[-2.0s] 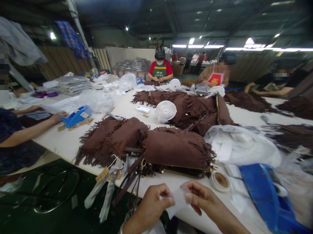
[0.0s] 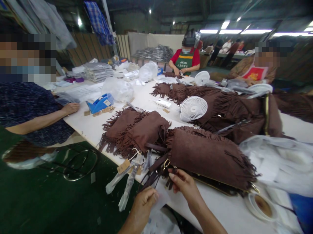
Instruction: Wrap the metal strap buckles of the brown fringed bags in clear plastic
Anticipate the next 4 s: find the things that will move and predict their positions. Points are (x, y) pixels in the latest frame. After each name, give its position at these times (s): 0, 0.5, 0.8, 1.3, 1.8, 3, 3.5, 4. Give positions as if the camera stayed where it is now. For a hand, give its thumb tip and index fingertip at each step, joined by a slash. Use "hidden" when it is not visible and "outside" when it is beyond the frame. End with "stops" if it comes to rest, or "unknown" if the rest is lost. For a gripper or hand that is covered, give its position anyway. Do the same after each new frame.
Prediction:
short clear plastic sleeve: (158, 198) (158, 197) (160, 198) (161, 200) (161, 199) (163, 195) (169, 190) (175, 188)
left hand: (159, 193)/(159, 205) (158, 191)/(154, 197) (159, 192)/(156, 199) (159, 193)/(157, 202) (158, 192)/(157, 202) (160, 192)/(161, 200) (166, 185)/(167, 193) (171, 180)/(175, 183)
right hand: (171, 174)/(170, 173) (174, 175)/(171, 175) (173, 174)/(170, 175) (173, 175)/(170, 175) (173, 174)/(171, 176) (174, 176)/(171, 175) (176, 175)/(174, 181) (180, 183)/(178, 183)

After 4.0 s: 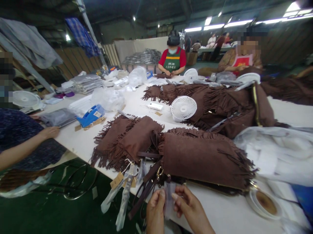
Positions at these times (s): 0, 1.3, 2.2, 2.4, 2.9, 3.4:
short clear plastic sleeve: (169, 198) (170, 190) stops
left hand: (164, 190)/(169, 192) (168, 181)/(171, 178) (170, 178)/(171, 176) (169, 176)/(171, 178) (167, 176)/(168, 177) (167, 179)/(170, 183)
right hand: (174, 193)/(173, 192) (175, 182)/(173, 184) (173, 182)/(173, 182) (174, 180)/(173, 183) (172, 183)/(171, 181) (171, 185)/(168, 183)

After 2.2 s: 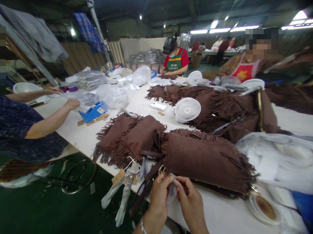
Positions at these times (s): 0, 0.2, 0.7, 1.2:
left hand: (173, 178)/(174, 175) (172, 176)/(174, 178) (170, 176)/(171, 177) (169, 178)/(172, 182)

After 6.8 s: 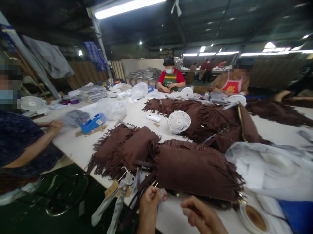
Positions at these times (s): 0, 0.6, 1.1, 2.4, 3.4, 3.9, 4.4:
short clear plastic sleeve: (162, 196) (160, 196) (160, 195) (164, 203) (165, 210) stops
short brown strap tab with metal ring: (162, 194) hidden hidden (164, 199) (164, 205) stops
left hand: (162, 189)/(161, 195) (159, 193)/(161, 194) (160, 191)/(161, 197) (161, 192)/(161, 197) (164, 195)/(165, 194) (164, 195)/(164, 195) (167, 194)/(165, 200)
right hand: (181, 206)/(178, 209) (163, 191)/(160, 196) (168, 193)/(161, 190) (168, 192)/(171, 191) (166, 194)/(164, 201) (166, 193)/(165, 200) (168, 194)/(168, 199)

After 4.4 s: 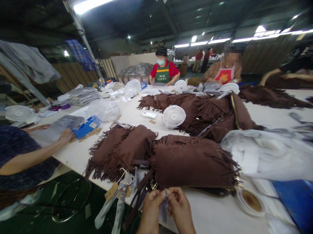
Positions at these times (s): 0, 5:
right hand: (167, 190)/(168, 194) (169, 218)/(174, 218)

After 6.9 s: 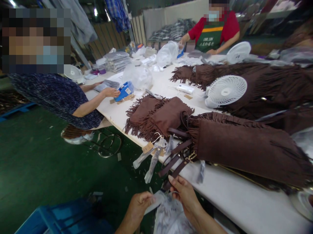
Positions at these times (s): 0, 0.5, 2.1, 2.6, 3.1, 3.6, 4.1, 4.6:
long clear plastic sleeve: (153, 203) (156, 203) (184, 173) (188, 168) (192, 168) (192, 166) (187, 175) (193, 169)
long brown strap with gold buckle: (178, 171) (177, 172) (183, 169) (186, 165) (187, 164) (189, 162) (184, 171) (190, 166)
left hand: (156, 198)/(156, 203) (159, 196)/(159, 203) (185, 164)/(188, 168) (188, 158)/(189, 157) (193, 155)/(194, 153) (198, 150)/(196, 148) (196, 162)/(195, 166) (196, 156)/(197, 161)
right hand: (169, 176)/(170, 182) (169, 179)/(170, 187) (195, 164)/(188, 166) (199, 161)/(193, 159) (194, 166)/(192, 162) (191, 165)/(184, 164) (191, 168)/(186, 174) (196, 163)/(189, 166)

